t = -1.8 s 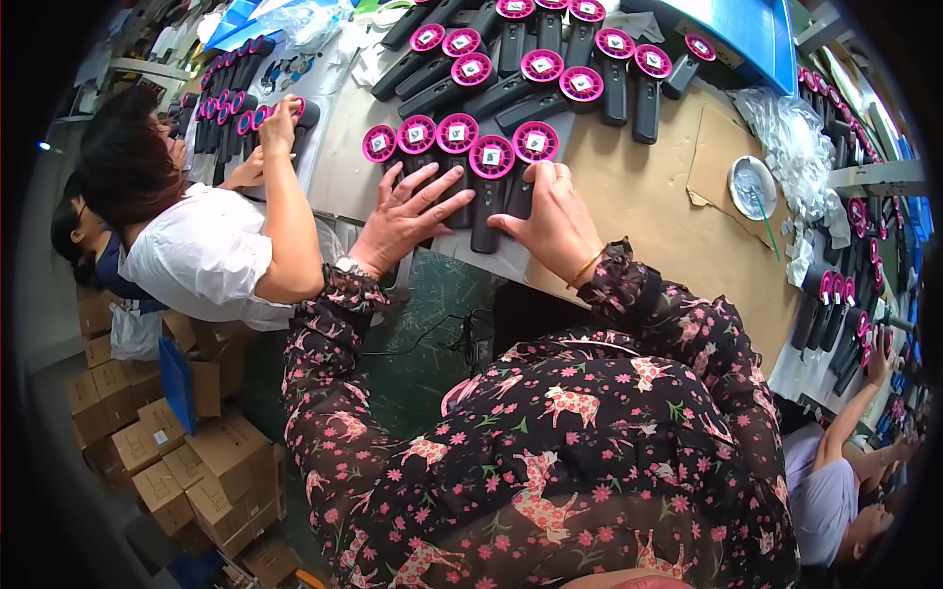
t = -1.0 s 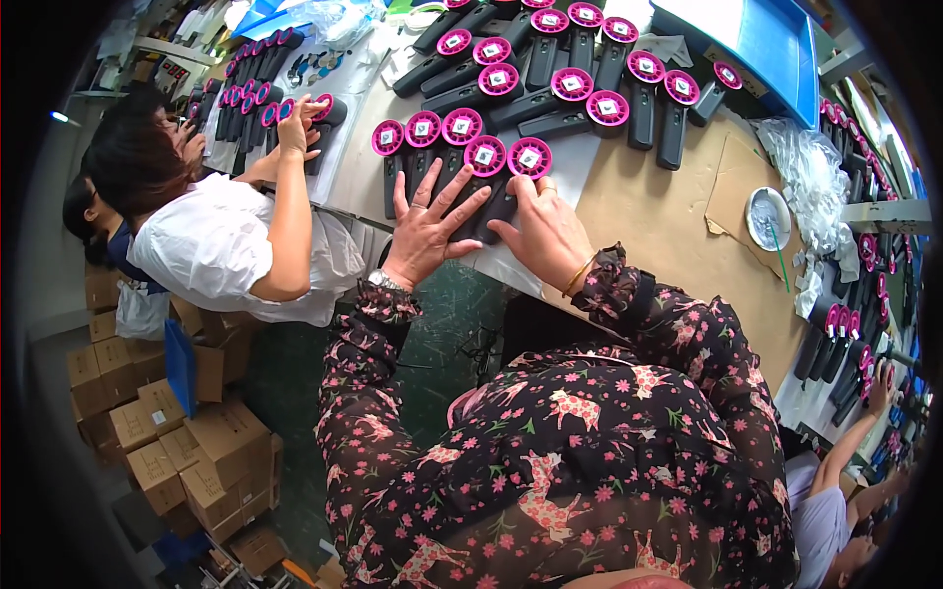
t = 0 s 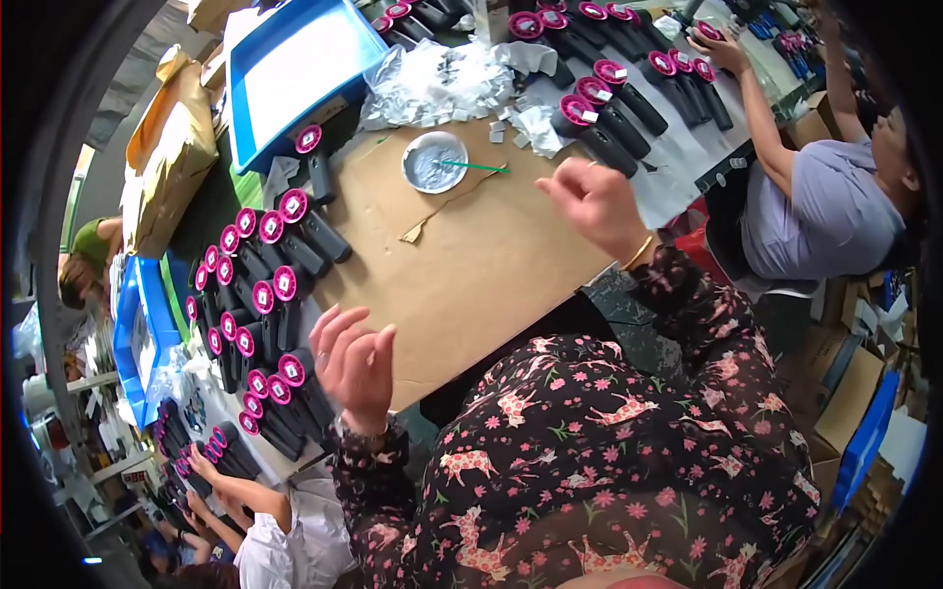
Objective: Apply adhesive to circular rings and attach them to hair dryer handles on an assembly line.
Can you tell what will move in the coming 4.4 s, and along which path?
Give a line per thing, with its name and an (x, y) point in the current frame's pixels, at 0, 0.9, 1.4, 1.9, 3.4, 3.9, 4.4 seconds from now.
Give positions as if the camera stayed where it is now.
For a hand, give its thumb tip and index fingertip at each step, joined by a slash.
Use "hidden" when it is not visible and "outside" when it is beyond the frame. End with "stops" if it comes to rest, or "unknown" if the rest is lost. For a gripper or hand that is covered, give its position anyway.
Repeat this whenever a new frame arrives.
black handheld device with pink ring: (595, 134) (588, 186) (464, 309) (477, 321) (425, 352) (376, 358) (376, 358)
black handheld device with pink ring: (611, 116) (606, 161) (465, 275) (476, 282) (437, 321) (422, 320) (425, 324)
black handheld device with pink ring: (628, 96) (628, 96) (628, 96) (622, 116) (461, 291) (447, 294) (448, 299)
black handheld device with pink ring: (675, 87) (675, 87) (675, 87) (675, 87) (657, 113) (491, 256) (434, 312)
left hand: (387, 322)/(377, 330) (516, 269)/(498, 244) (452, 311)/(400, 272) (475, 270)/(428, 234) (443, 289)/(406, 260) stops
right hand: (540, 186)/(559, 189) (584, 221)/(592, 188) (479, 325)/(478, 298) (621, 126)/(635, 114) (652, 125)/(673, 115) (518, 251)/(530, 228) (484, 288)/(490, 266)

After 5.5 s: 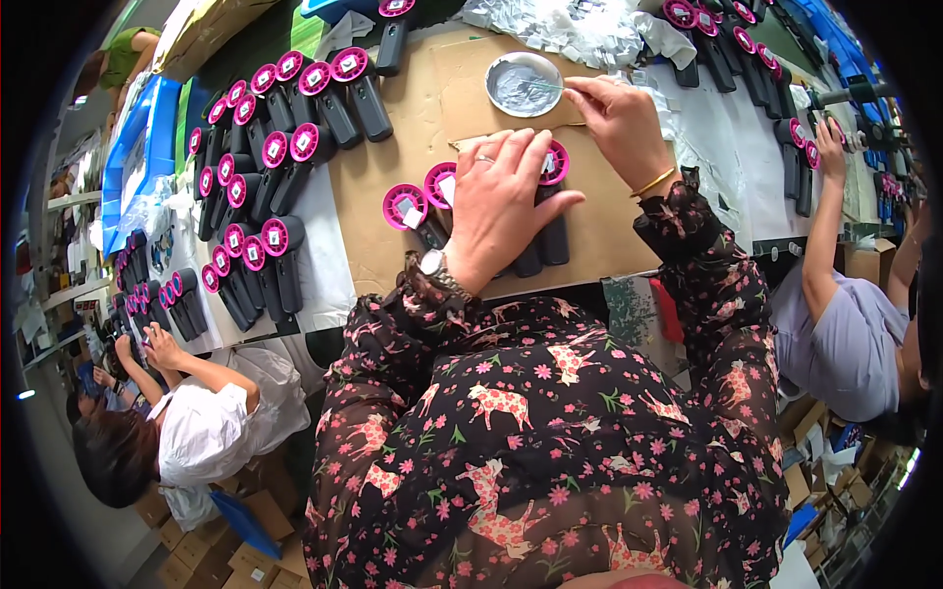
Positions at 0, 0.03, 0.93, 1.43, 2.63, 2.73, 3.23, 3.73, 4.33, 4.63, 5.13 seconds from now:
black handheld device with pink ring: (513, 212) (512, 213) (486, 213) stops
black handheld device with pink ring: (550, 200) (549, 201) (518, 213) (525, 211) (541, 197) (541, 197) (542, 198) (539, 198) stops
thin green applicator stick: (557, 91) (559, 92) (577, 99) (576, 106) (591, 97) (591, 99) (598, 85) (599, 83) (605, 118) (584, 160) (563, 180)
left hand: (559, 168)/(537, 123) (565, 176)/(544, 130) (528, 204)/(507, 151) (528, 199)/(528, 172) (529, 207)/(552, 184) (527, 206)/(550, 181) (526, 207)/(549, 183) (524, 209)/(546, 182) (521, 212)/(538, 184) stops
right hand: (561, 99)/(558, 88) (567, 96)/(565, 85) (601, 97)/(606, 98) (596, 103)/(598, 104) (625, 102)/(614, 104) (616, 102)/(611, 103) (633, 94)/(622, 98) (638, 91)/(625, 98) (654, 131)/(634, 129) (628, 176)/(628, 162) (599, 206)/(590, 188)

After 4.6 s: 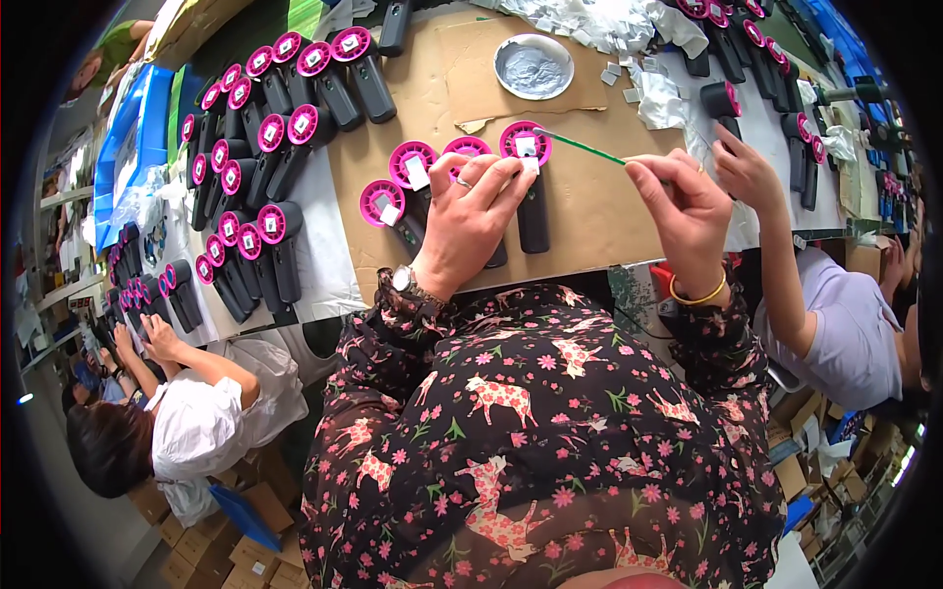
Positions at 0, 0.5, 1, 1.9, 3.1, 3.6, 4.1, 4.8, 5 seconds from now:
thin green applicator stick: (582, 147) (559, 167) (554, 171) (563, 162) (570, 162) (567, 162) (569, 166) (561, 166) (559, 164)
left hand: (513, 199)/(530, 171) (513, 195)/(527, 171) (516, 187)/(523, 172) (520, 183)/(529, 170) (537, 176)/(538, 162) (533, 165)/(527, 151) (532, 173)/(526, 155) (523, 176)/(531, 154) (522, 188)/(535, 164)
right hand: (628, 168)/(628, 154) (596, 196)/(588, 178) (607, 219)/(581, 186) (609, 192)/(599, 177) (601, 181)/(598, 165) (598, 183)/(595, 167) stops

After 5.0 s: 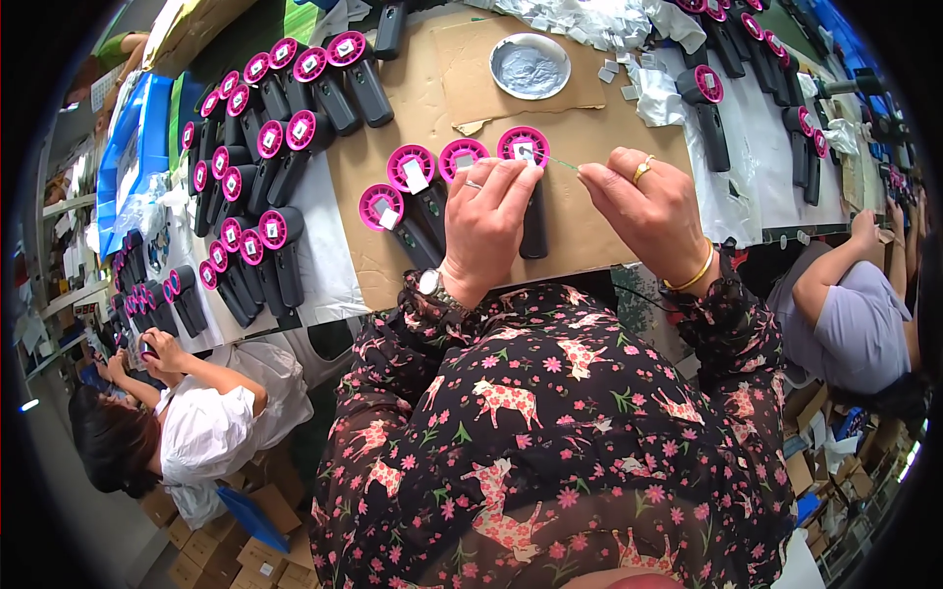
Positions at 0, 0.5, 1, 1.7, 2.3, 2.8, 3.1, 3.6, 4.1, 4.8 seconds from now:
thin green applicator stick: (557, 162) (564, 175) (560, 184) (571, 177) (597, 98) (586, 80) (580, 73) (578, 76) (584, 80) (588, 78)
left hand: (521, 188)/(534, 163) (516, 192)/(527, 176) (515, 182)/(513, 177) (518, 182)/(509, 178) (484, 185)/(471, 154) (475, 175)/(480, 152) (474, 191)/(479, 166) (483, 182)/(489, 163) (478, 173)/(483, 158) (495, 186)/(480, 172)
right hand: (592, 180)/(589, 169) (605, 199)/(597, 186) (616, 222)/(591, 200) (614, 194)/(613, 181) (641, 119)/(634, 110) (614, 87)/(615, 85) (607, 80)/(607, 79) (608, 83)/(601, 85) (615, 87)/(608, 91) (621, 84)/(613, 84)

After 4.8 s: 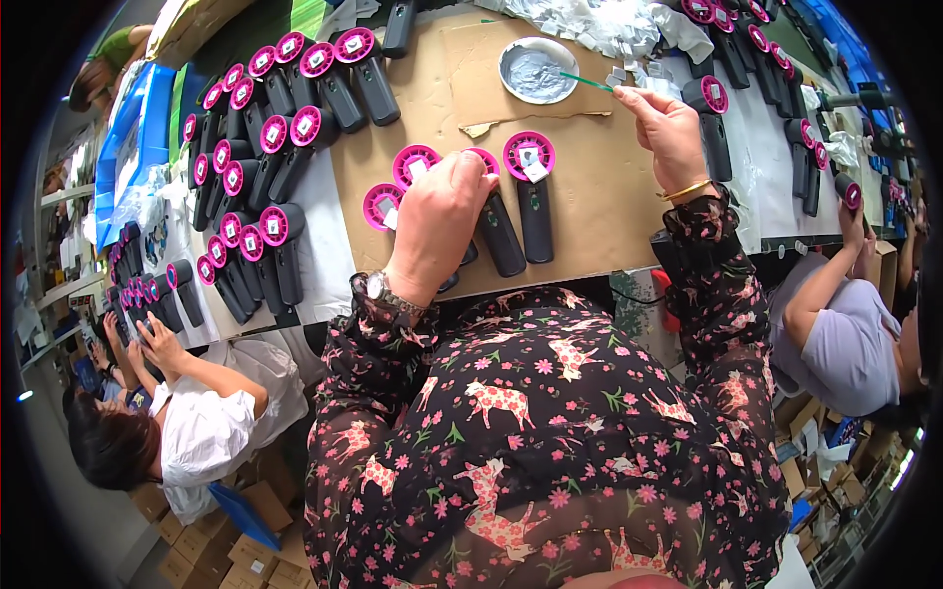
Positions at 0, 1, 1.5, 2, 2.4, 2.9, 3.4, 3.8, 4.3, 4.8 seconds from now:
black handheld device with pink ring: (438, 208) (438, 208) (438, 208) (438, 208) (438, 208) (438, 208) (438, 208) (438, 208) (461, 212) (473, 209)
black handheld device with pink ring: (492, 212) (485, 200) (497, 200) (511, 201) stops
thin green applicator stick: (588, 82) (589, 88) (527, 160) (526, 172) (536, 168) (543, 186) (548, 186) (561, 163) (620, 89) (614, 83)
left hand: (493, 187)/(480, 173) (474, 197)/(485, 173) (493, 201)/(499, 176) (508, 204)/(513, 179) (504, 205)/(516, 178) (500, 197)/(499, 192) (502, 189)/(490, 203) (502, 191)/(489, 196) (461, 191)/(446, 169) (466, 181)/(455, 168)
right hand: (620, 90)/(613, 90) (636, 105)/(616, 102) (576, 174)/(570, 160) (583, 198)/(557, 179) (593, 191)/(571, 173) (597, 207)/(588, 195) (601, 206)/(590, 197) (612, 175)/(611, 160) (658, 103)/(655, 97) (644, 92)/(646, 91)

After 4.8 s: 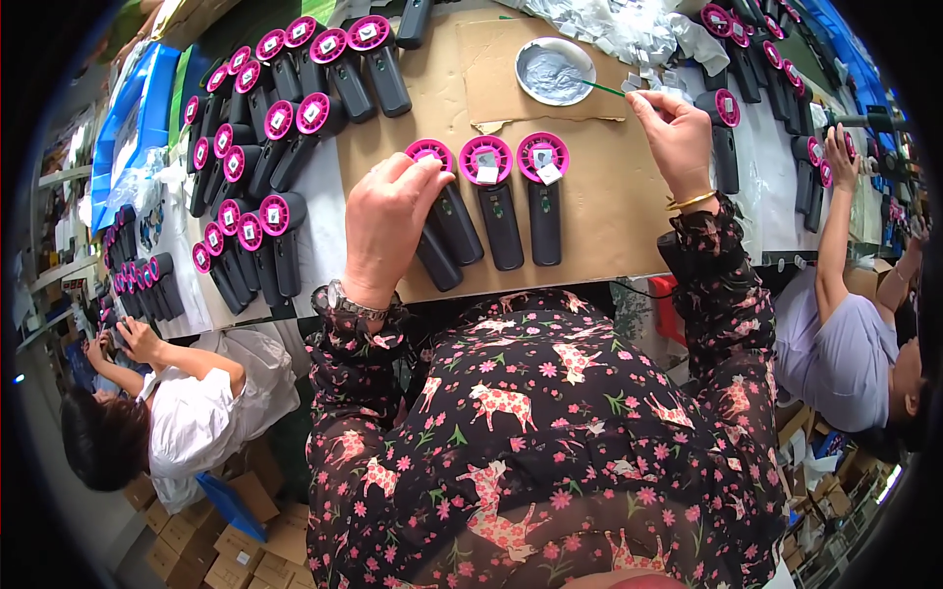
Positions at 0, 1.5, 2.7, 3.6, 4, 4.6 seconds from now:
thin green applicator stick: (598, 87) (596, 88) (505, 134) (463, 174) (477, 184) (489, 177)
left hand: (445, 178)/(436, 164) (440, 190)/(451, 171) (436, 201)/(444, 178) (442, 201)/(447, 181) (443, 195)/(442, 186) (442, 193)/(436, 187)
right hand: (627, 96)/(630, 96) (628, 96)/(624, 94) (564, 142)/(557, 128) (524, 200)/(494, 179) (536, 199)/(512, 186) (541, 192)/(525, 176)

